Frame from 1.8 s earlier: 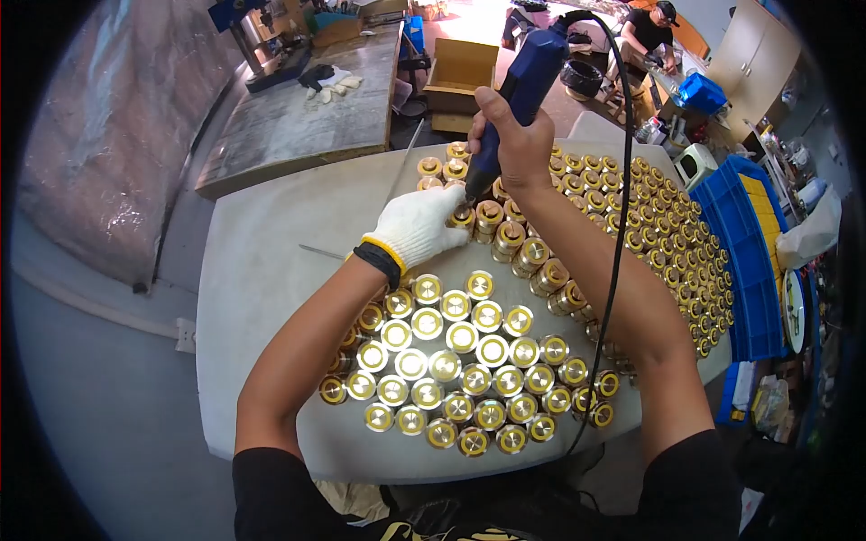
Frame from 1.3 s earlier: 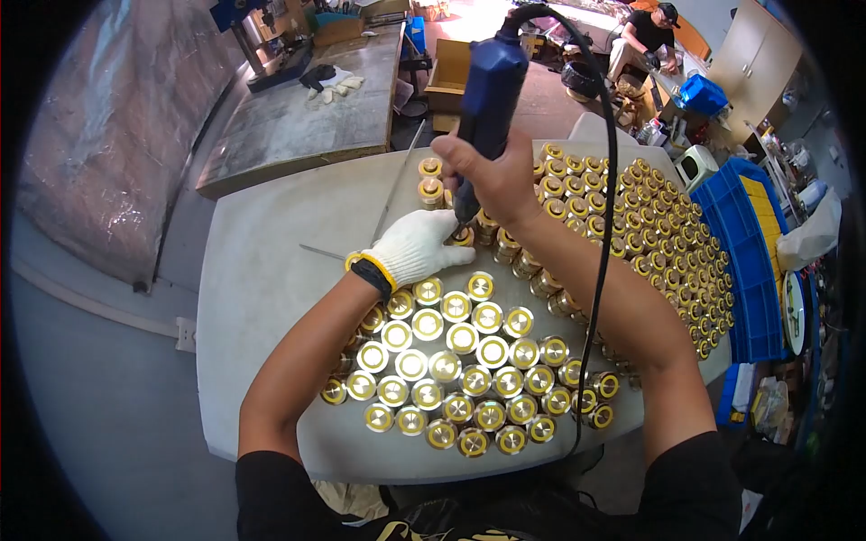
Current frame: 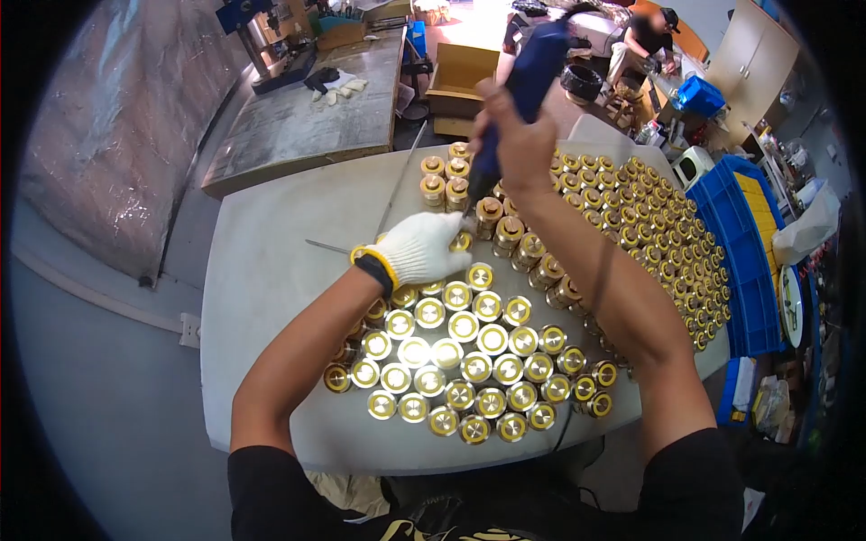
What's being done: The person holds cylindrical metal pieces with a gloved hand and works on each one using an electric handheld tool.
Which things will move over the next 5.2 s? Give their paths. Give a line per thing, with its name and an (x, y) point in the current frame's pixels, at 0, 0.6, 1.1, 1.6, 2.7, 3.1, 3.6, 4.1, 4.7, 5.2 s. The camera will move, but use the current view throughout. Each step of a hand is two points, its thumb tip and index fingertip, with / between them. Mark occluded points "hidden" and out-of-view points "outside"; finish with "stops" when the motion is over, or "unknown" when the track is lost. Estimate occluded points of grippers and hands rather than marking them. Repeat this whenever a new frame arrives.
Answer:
blue electric rotary tool: (520, 105) (536, 102) (522, 109) (492, 120) (561, 103) (544, 103) (451, 82) (422, 88) (416, 91) (416, 92)
brass cylinder: (487, 216) (492, 210) (484, 228) (483, 228) (453, 221) (420, 241) hidden hidden hidden hidden
left hand: (469, 254)/(463, 229) (491, 222)/(478, 200) (491, 244)/(467, 217) (491, 244)/(476, 223) (469, 238)/(462, 213) (440, 247)/(433, 240) (432, 201)/(427, 171) (426, 214)/(412, 188) (434, 216)/(420, 199) (432, 216)/(429, 190)
right hand: (473, 89)/(482, 112) (505, 88)/(511, 112) (484, 108)/(492, 127) (448, 154)/(462, 148) (522, 84)/(522, 102) (511, 81)/(517, 98) (417, 71)/(426, 81) (385, 97)/(399, 107) (381, 102)/(397, 112) (379, 102)/(396, 111)

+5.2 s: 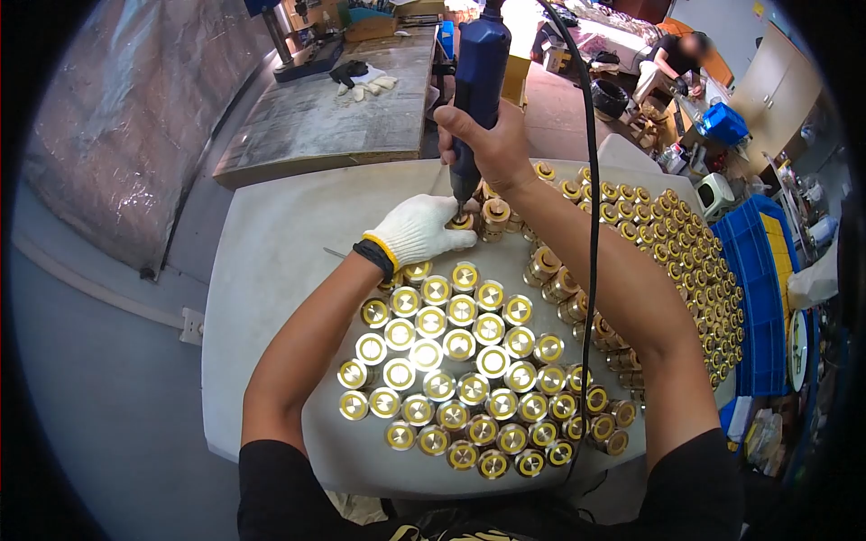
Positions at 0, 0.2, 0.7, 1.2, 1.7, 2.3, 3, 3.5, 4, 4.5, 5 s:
blue electric rotary tool: (475, 105) (472, 103) (466, 111) (461, 116) (488, 116) (550, 107) (526, 118) (523, 128) (534, 135) (583, 97) (507, 80)
brass cylinder: (495, 216) (495, 216) (495, 216) hidden hidden (502, 212) (500, 236) (499, 237) (499, 238) (480, 246) hidden
left hand: (468, 239)/(465, 209) (469, 239)/(466, 209) (469, 239)/(447, 223) (471, 238)/(450, 222) (469, 242)/(456, 222) (508, 224)/(483, 199) (503, 254)/(500, 230) (501, 253)/(492, 237) (505, 253)/(489, 233) (497, 259)/(482, 242) (477, 198)/(463, 175)
right hand: (433, 113)/(448, 124) (429, 116)/(445, 123) (424, 136)/(436, 135) (420, 134)/(431, 136) (447, 116)/(462, 122) (518, 90)/(523, 108) (484, 143)/(493, 141) (476, 161)/(488, 155) (485, 147)/(495, 156) (547, 72)/(546, 89) (476, 62)/(482, 76)

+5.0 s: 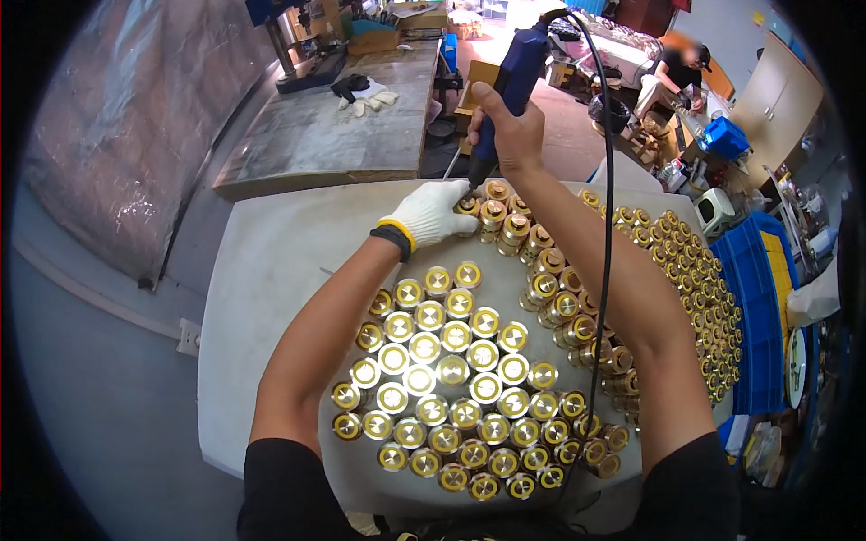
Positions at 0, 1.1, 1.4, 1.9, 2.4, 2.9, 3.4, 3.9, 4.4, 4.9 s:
blue electric rotary tool: (506, 104) (442, 116) (456, 120) (472, 121) (508, 120) (558, 105) (541, 122) (517, 119) (498, 124) (503, 131)
brass cylinder: (467, 208) (465, 227) (466, 227) (465, 229) (453, 236) hidden hidden hidden hidden hidden
brass cylinder: (492, 218) (492, 218) (492, 218) (492, 218) (492, 218) (492, 218) (486, 231) stops
left hand: (474, 223)/(460, 199) (475, 245)/(465, 223) (476, 247)/(456, 228) (474, 245)/(452, 226) (460, 248)/(451, 225) (478, 225)/(479, 187) (490, 251)/(486, 210) (492, 252)/(491, 222) (496, 252)/(473, 232) (497, 249)/(476, 231)
right hand: (474, 85)/(481, 99) (408, 147)/(425, 145) (420, 152)/(432, 150) (432, 143)/(440, 144) (466, 106)/(473, 121) (527, 86)/(531, 104) (517, 103)/(515, 122) (485, 115)/(490, 128) (457, 145)/(471, 149) (460, 142)/(470, 148)

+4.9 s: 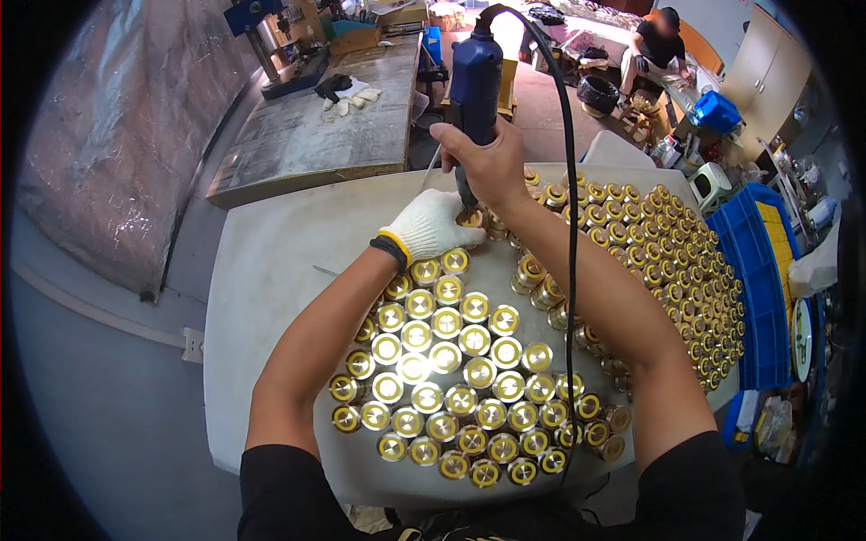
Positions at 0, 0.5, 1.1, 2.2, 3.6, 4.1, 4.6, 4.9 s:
blue electric rotary tool: (474, 115) (513, 112) (558, 107) (521, 105) (509, 125) (577, 82) (556, 88) (519, 69)
brass cylinder: (498, 225) (498, 225) (503, 211) (497, 226) (496, 227) (449, 190) (406, 232) hidden
left hand: (483, 234)/(461, 218) (474, 235)/(461, 215) (505, 228)/(485, 198) (506, 243)/(481, 220) (502, 240)/(481, 225) (467, 203)/(456, 184) (430, 218)/(423, 216) (479, 190)/(480, 153)
right hand: (431, 130)/(443, 136) (470, 101)/(479, 117) (525, 87)/(536, 104) (480, 105)/(492, 114) (467, 131)/(482, 137) (526, 61)/(529, 85) (522, 67)/(530, 81) (490, 54)/(499, 71)

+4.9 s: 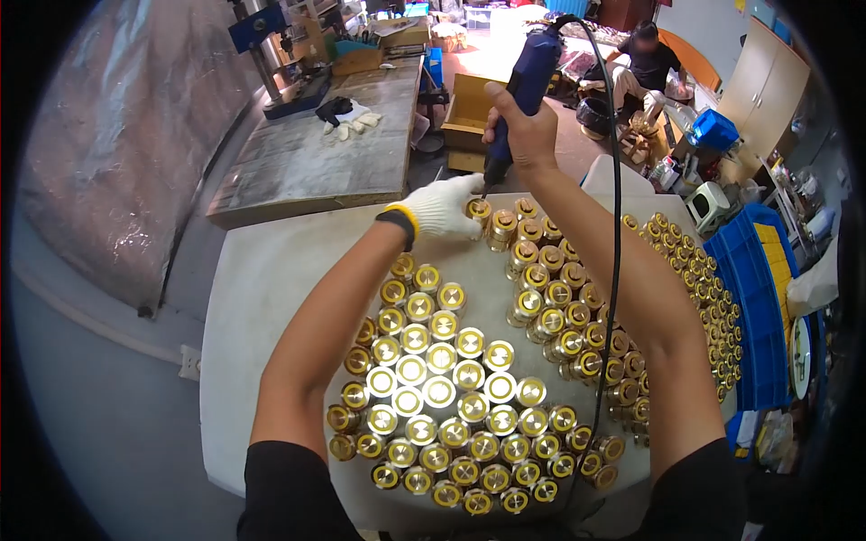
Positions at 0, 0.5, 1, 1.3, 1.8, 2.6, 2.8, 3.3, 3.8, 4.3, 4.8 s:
blue electric rotary tool: (518, 103) (492, 124) (474, 123) (477, 124) (471, 131) (484, 136) (518, 117) (548, 122) (522, 136) (516, 137) (515, 147)
brass cylinder: (478, 214) (472, 232) (472, 231) (474, 232) (473, 232) (470, 234) (459, 236) hidden hidden hidden hidden
brass cylinder: (502, 229) (502, 229) (502, 229) (502, 229) (502, 229) (502, 229) (502, 229) (508, 225) (498, 247) stops
left hand: (476, 224)/(478, 186) (478, 251)/(471, 220) (480, 247)/(473, 221) (483, 247)/(474, 224) (485, 248)/(461, 235) (479, 246)/(465, 229) (467, 246)/(455, 228) (511, 241)/(502, 206) (504, 263)/(484, 238) (507, 261)/(483, 245) (508, 265)/(482, 248)
right hand: (488, 88)/(497, 105) (453, 122)/(465, 130) (432, 134)/(449, 127) (433, 139)/(451, 135) (430, 150)/(443, 145) (444, 138)/(460, 139) (475, 104)/(485, 122) (518, 104)/(526, 121) (485, 132)/(493, 139) (472, 145)/(486, 146) (473, 158)/(487, 172)

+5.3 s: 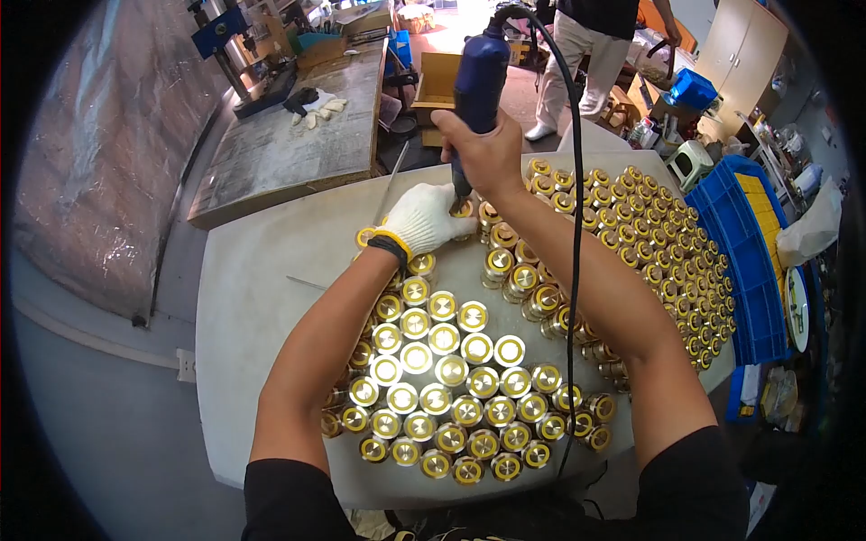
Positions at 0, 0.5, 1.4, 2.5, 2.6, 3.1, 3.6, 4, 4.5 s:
blue electric rotary tool: (475, 111) (529, 95) (507, 118) (488, 117) (489, 117) (483, 125) (481, 130) (483, 133) (572, 156)
brass cylinder: (461, 210) (444, 225) hidden hidden hidden hidden hidden hidden hidden
brass cylinder: (490, 219) (490, 219) (472, 232) (475, 234) (475, 234) (474, 232) (476, 232) (471, 234) hidden
left hand: (476, 223)/(449, 209) (458, 234)/(444, 218) (476, 254)/(463, 212) (479, 249)/(480, 216) (478, 250)/(478, 217) (484, 253)/(454, 235) (489, 250)/(454, 238) (485, 247)/(464, 228) (487, 274)/(484, 241)
right hand: (434, 116)/(448, 125) (484, 75)/(495, 96) (464, 112)/(477, 127) (441, 127)/(459, 138) (443, 126)/(459, 138) (438, 146)/(454, 150) (436, 150)/(450, 157) (438, 143)/(459, 151) (542, 134)/(541, 154)

